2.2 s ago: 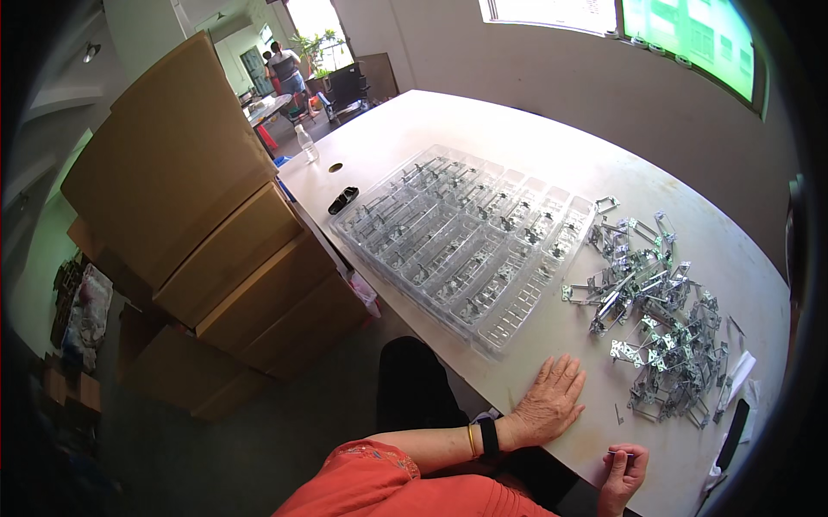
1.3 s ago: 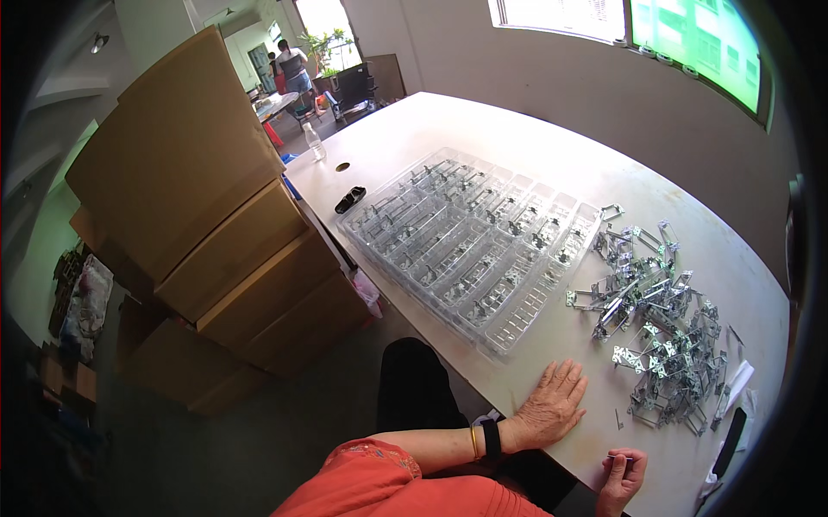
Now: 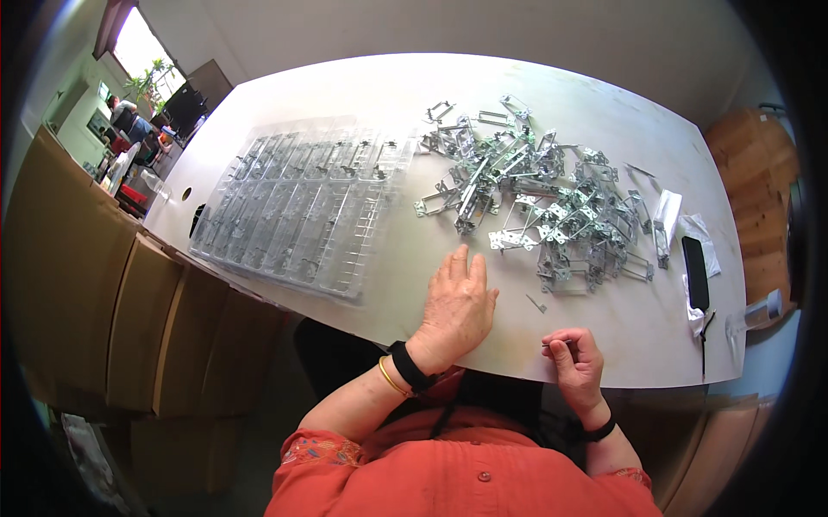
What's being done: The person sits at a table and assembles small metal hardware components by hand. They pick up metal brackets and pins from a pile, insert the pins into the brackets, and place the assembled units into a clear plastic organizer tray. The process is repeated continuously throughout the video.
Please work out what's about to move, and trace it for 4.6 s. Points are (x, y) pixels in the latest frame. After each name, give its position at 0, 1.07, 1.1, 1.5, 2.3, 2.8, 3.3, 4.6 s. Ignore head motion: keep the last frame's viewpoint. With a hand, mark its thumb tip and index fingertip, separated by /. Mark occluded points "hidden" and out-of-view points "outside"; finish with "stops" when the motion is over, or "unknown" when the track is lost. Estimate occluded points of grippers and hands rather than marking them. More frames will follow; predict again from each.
metal bracket with two end plates: (524, 240) (531, 229) (531, 228) (526, 218) (473, 293) (477, 300) (489, 327) (479, 337)
left hand: (491, 292)/(477, 254) (509, 238)/(509, 226) (510, 238)/(509, 226) (517, 242)/(519, 225) (455, 316)/(449, 286) (451, 311)/(456, 300) (464, 327)/(464, 312) (515, 345)/(527, 320)

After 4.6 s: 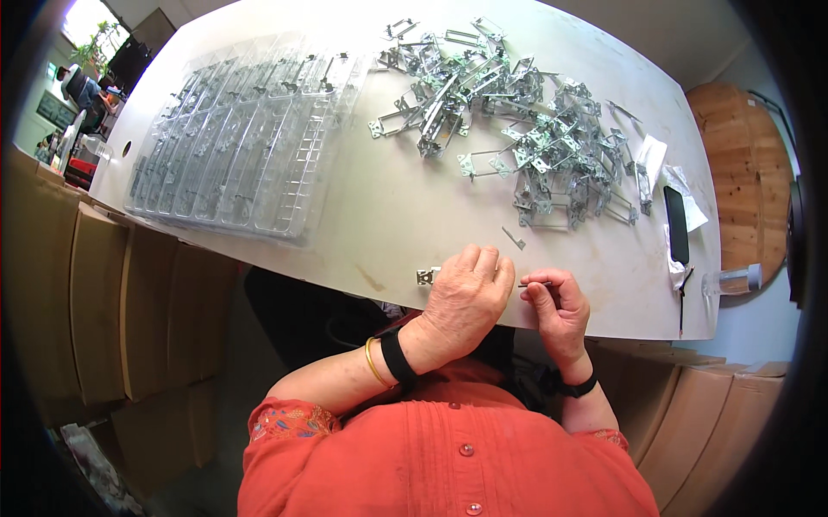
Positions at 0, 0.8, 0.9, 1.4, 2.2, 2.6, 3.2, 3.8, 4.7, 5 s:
metal bracket with two end plates: (450, 277) (444, 253) (448, 258) (451, 260) (457, 265) (460, 266) (464, 267) (463, 266) (453, 265) (454, 267)
small metal pin: (527, 286) (522, 284) (515, 282) (512, 275) (524, 263) (529, 263) (532, 262) (537, 261) (521, 262) (504, 264)
left hand: (493, 287)/(505, 258) (419, 246)/(409, 238) (420, 251)/(408, 233) (434, 260)/(429, 233) (450, 277)/(438, 241) (452, 281)/(441, 243) (452, 281)/(442, 243) (452, 281)/(442, 244) (442, 280)/(436, 246) (439, 281)/(433, 247)
right hand: (533, 286)/(533, 280) (524, 287)/(526, 281) (519, 286)/(519, 279) (516, 281)/(516, 267) (534, 261)/(535, 256) (539, 260)/(540, 260) (539, 264)/(536, 257) (541, 265)/(537, 252) (533, 265)/(535, 257) (514, 270)/(515, 257)

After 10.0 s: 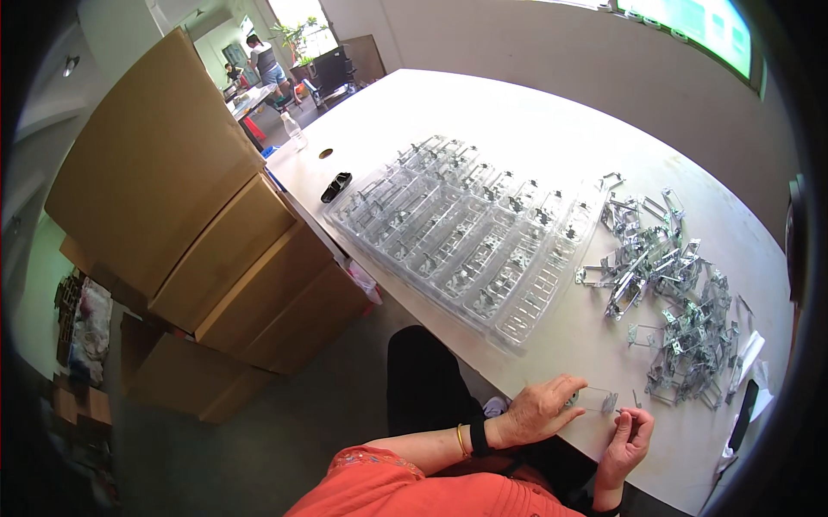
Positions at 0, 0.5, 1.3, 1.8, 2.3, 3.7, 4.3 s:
left hand: (580, 409)/(584, 383) (576, 408)/(582, 381) (576, 411)/(584, 384) (580, 412)/(585, 384) (582, 411)/(586, 384) (596, 390)/(602, 361) (596, 393)/(604, 366)

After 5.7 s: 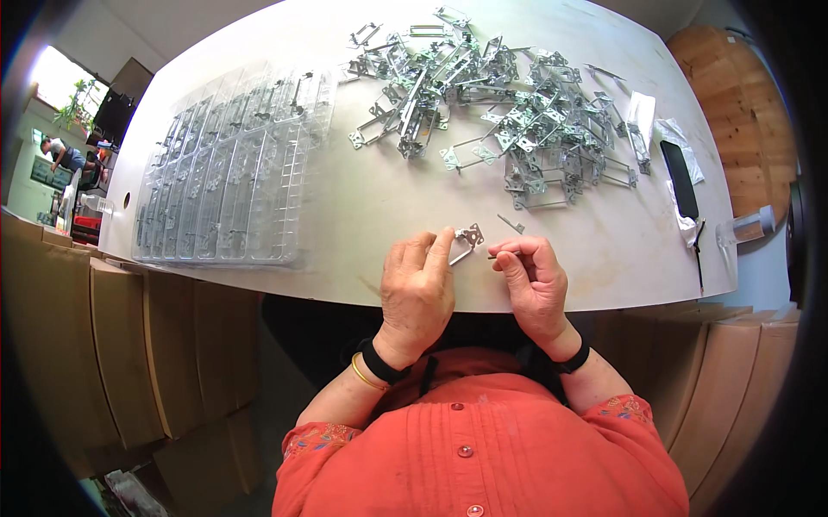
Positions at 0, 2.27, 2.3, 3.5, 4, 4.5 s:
metal bracket with two end plates: (457, 249) (473, 275) (473, 275) (476, 275) stops
small metal pin: (494, 256) (500, 251) (500, 251) (506, 254) (509, 251) (512, 251)
left hand: (438, 260)/(449, 230) (466, 293)/(469, 258) (466, 293)/(469, 258) (473, 293)/(472, 257) stops
right hand: (502, 256)/(505, 251) (509, 252)/(510, 243) (509, 252)/(510, 243) (514, 253)/(518, 251) (517, 250)/(519, 248) (522, 249)/(523, 248)

